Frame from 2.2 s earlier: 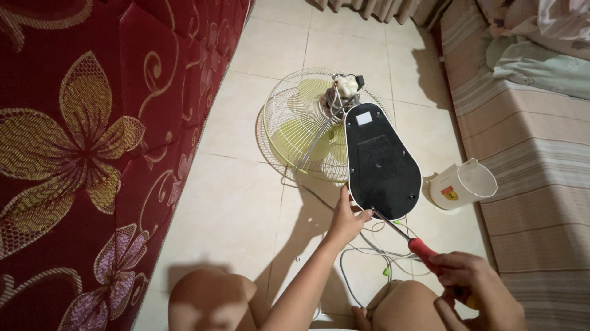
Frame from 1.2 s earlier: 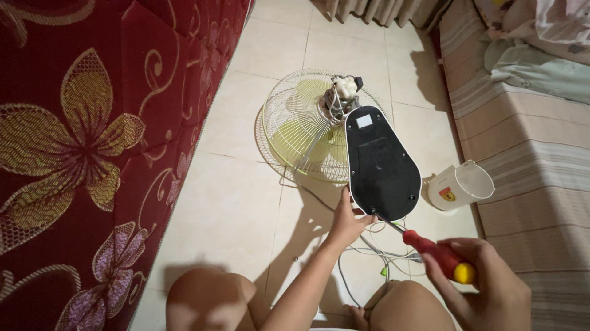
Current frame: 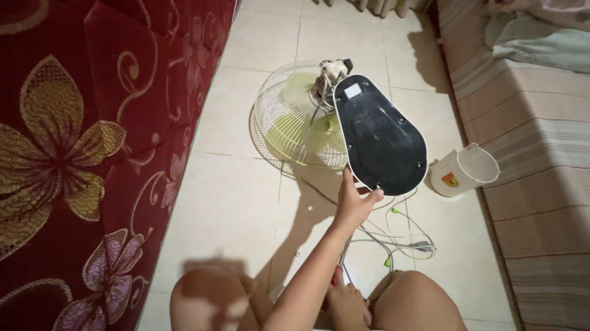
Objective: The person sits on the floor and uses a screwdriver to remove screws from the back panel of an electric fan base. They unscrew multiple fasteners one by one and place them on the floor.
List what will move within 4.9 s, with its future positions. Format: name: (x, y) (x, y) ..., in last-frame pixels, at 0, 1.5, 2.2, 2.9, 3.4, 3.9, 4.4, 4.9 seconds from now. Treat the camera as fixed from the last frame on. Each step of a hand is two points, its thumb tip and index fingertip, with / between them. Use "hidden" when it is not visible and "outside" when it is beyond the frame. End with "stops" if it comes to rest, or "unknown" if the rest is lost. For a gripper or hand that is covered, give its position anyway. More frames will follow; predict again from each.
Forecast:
red screwdriver with yellow cap: (338, 274) (427, 249) (425, 248) (425, 247) (417, 245) (423, 239) (417, 256) (416, 252)
left hand: (381, 194)/(356, 161) (374, 199)/(350, 168) (374, 197)/(347, 166) (373, 198)/(350, 166) (370, 200)/(350, 168) (366, 197)/(346, 169) stops
right hand: (324, 291)/(327, 273) (438, 271)/(465, 260) (437, 272)/(455, 257) (435, 271)/(457, 257) (415, 255)/(459, 243) (436, 280)/(437, 258) (436, 273)/(444, 259) (439, 289)/(442, 261)

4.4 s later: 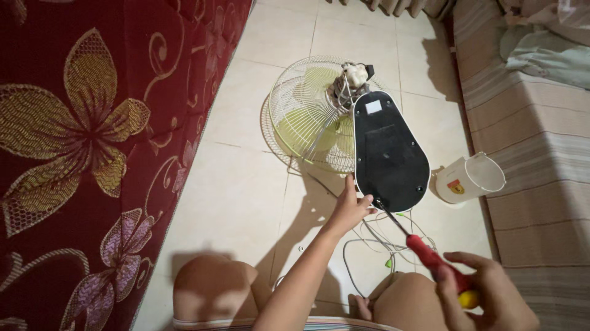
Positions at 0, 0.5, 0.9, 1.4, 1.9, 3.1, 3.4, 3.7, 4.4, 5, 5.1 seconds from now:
red screwdriver with yellow cap: (427, 256) (425, 252) (433, 248) (435, 248) (430, 253) (433, 248) (433, 244) (436, 244) (432, 244) (426, 246) (426, 244)
left hand: (371, 197)/(356, 169) (371, 199)/(359, 168) (371, 206)/(355, 170) (374, 209)/(355, 171) stops
right hand: (445, 273)/(453, 260) (446, 289)/(451, 262) (459, 260)/(471, 250) (479, 267)/(489, 255) (463, 275)/(469, 267) (465, 266)/(481, 248) (462, 270)/(483, 235) (464, 263)/(479, 252) (450, 264)/(477, 236) (447, 267)/(457, 242) (451, 264)/(462, 244)

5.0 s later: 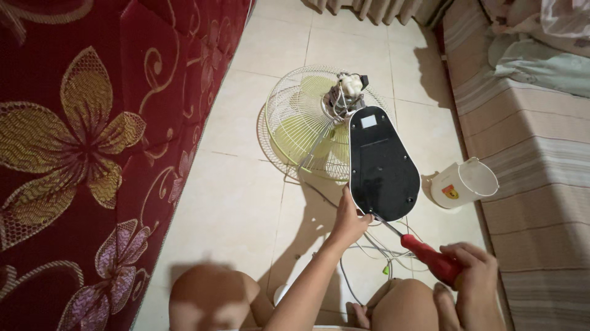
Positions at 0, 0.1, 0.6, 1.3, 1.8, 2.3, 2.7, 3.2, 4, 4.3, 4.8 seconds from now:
right hand: (442, 271)/(451, 246) (446, 268)/(457, 248) (426, 273)/(444, 238) (432, 290)/(444, 269) (451, 270)/(465, 265) (452, 274)/(468, 253) (445, 269)/(464, 248) (443, 264)/(466, 242) (423, 273)/(432, 244) (445, 258)/(460, 259) (442, 265)/(458, 247)

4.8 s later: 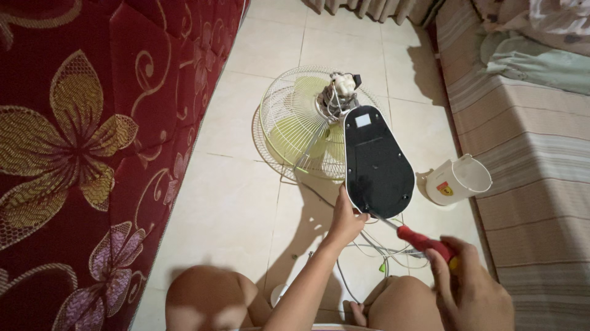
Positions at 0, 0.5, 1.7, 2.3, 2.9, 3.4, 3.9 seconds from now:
red screwdriver with yellow cap: (417, 240) (415, 240) (407, 247) (403, 247) (412, 248) (400, 247) (392, 250)
right hand: (434, 261)/(450, 244) (435, 263)/(437, 242) (430, 280)/(430, 252) (417, 264)/(437, 262) (416, 275)/(418, 251) (421, 270)/(403, 238) (395, 271)/(406, 256)

